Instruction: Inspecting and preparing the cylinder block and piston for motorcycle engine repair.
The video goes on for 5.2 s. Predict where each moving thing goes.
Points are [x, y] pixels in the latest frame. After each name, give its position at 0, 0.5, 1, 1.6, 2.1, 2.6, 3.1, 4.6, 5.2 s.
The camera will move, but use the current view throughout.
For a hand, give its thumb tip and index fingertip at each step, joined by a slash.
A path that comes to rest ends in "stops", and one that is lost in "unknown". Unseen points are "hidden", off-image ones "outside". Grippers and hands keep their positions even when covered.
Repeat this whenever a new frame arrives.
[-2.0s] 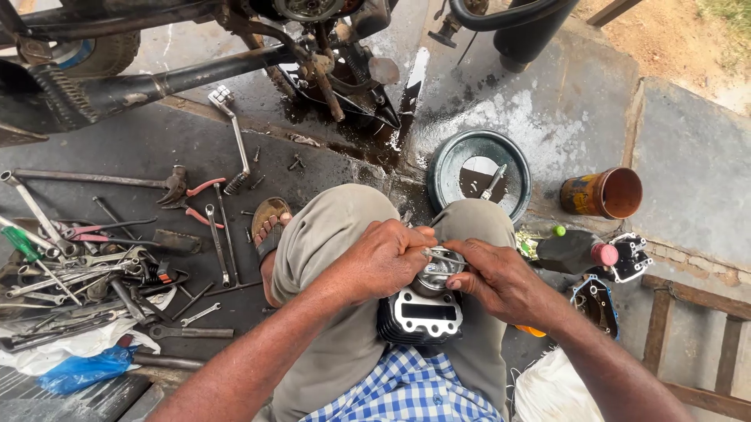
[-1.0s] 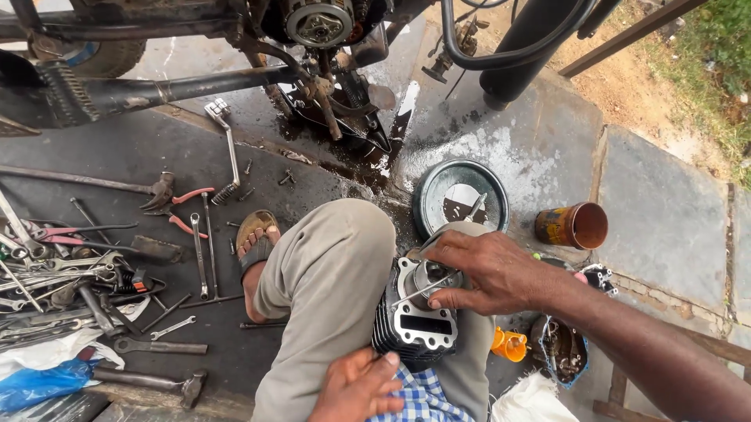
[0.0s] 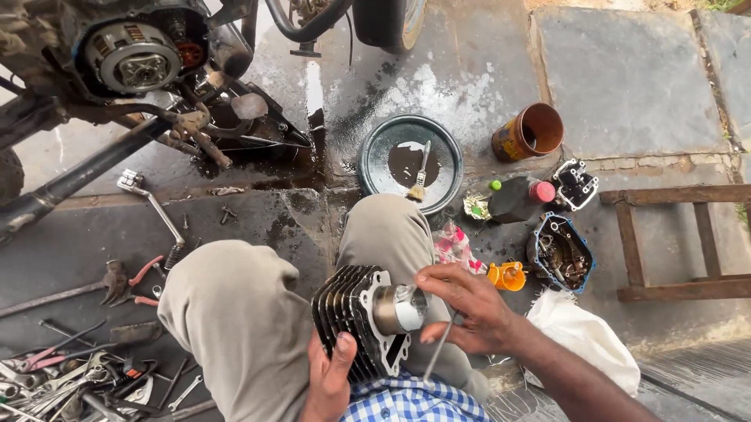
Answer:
finned cylinder block: [359, 321] [349, 326] [355, 329] [357, 329] [346, 330] [345, 334] [337, 335] [339, 331] [335, 323]
silver piston: [408, 308] [402, 321] [413, 317] [411, 313] [402, 314] [401, 315] [390, 304] [332, 270] [335, 270]
thin metal rod tool: [439, 348] [449, 286] [434, 298] hidden hidden [414, 349] [415, 355] [435, 284] [346, 259]
left hand: [346, 332]/[341, 291] [339, 344]/[331, 278] [361, 352]/[322, 280] [365, 349]/[322, 280] [352, 349]/[320, 281] [337, 343]/[317, 283] [319, 325]/[318, 280] [281, 309]/[317, 283] [284, 297]/[311, 279]
right hand: [423, 345]/[418, 281] [433, 292]/[412, 284] [432, 297]/[417, 291] [412, 326]/[406, 294] [401, 327]/[395, 297] [403, 360]/[391, 287] [398, 340]/[381, 281] [395, 300]/[393, 266] [349, 281]/[348, 271]

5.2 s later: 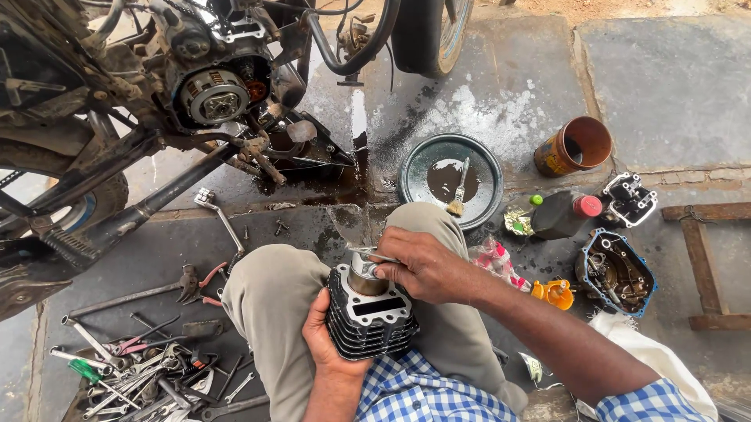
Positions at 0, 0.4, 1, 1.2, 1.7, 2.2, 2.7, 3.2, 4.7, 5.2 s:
finned cylinder block: [370, 316] [374, 311] [373, 318] [371, 318] [368, 317] [357, 295] [360, 278] stops
silver piston: [366, 264] [371, 258] [373, 262] [371, 268] [379, 292] [364, 287] [354, 293] [357, 291] [358, 296] [363, 299]
thin metal rod tool: [375, 254] [385, 247] [385, 227] [405, 237] [432, 293] [416, 282] [421, 301] [412, 293] [373, 314] [383, 316]
left hand: [325, 291]/[349, 276] [329, 287]/[351, 273] [331, 292]/[356, 279] [326, 291]/[349, 278] [317, 299]/[352, 277] [317, 287]/[294, 267] [355, 321]/[341, 267] [350, 316]/[345, 268] [362, 321]/[359, 270] [367, 324]/[359, 274]
right hand: [378, 274]/[377, 265] [384, 265]/[388, 256] [393, 249]/[381, 236] [396, 256]/[385, 238] [390, 339]/[408, 255] [380, 317]/[405, 237] [376, 317]/[392, 247] [381, 302]/[374, 274] [370, 286]/[362, 269] [371, 290]/[362, 274]

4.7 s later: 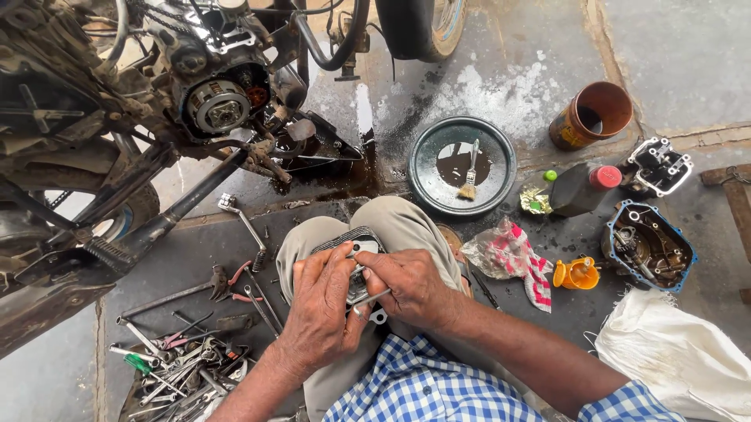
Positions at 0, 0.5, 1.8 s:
thin metal rod tool: [372, 299] [382, 301] [372, 325]

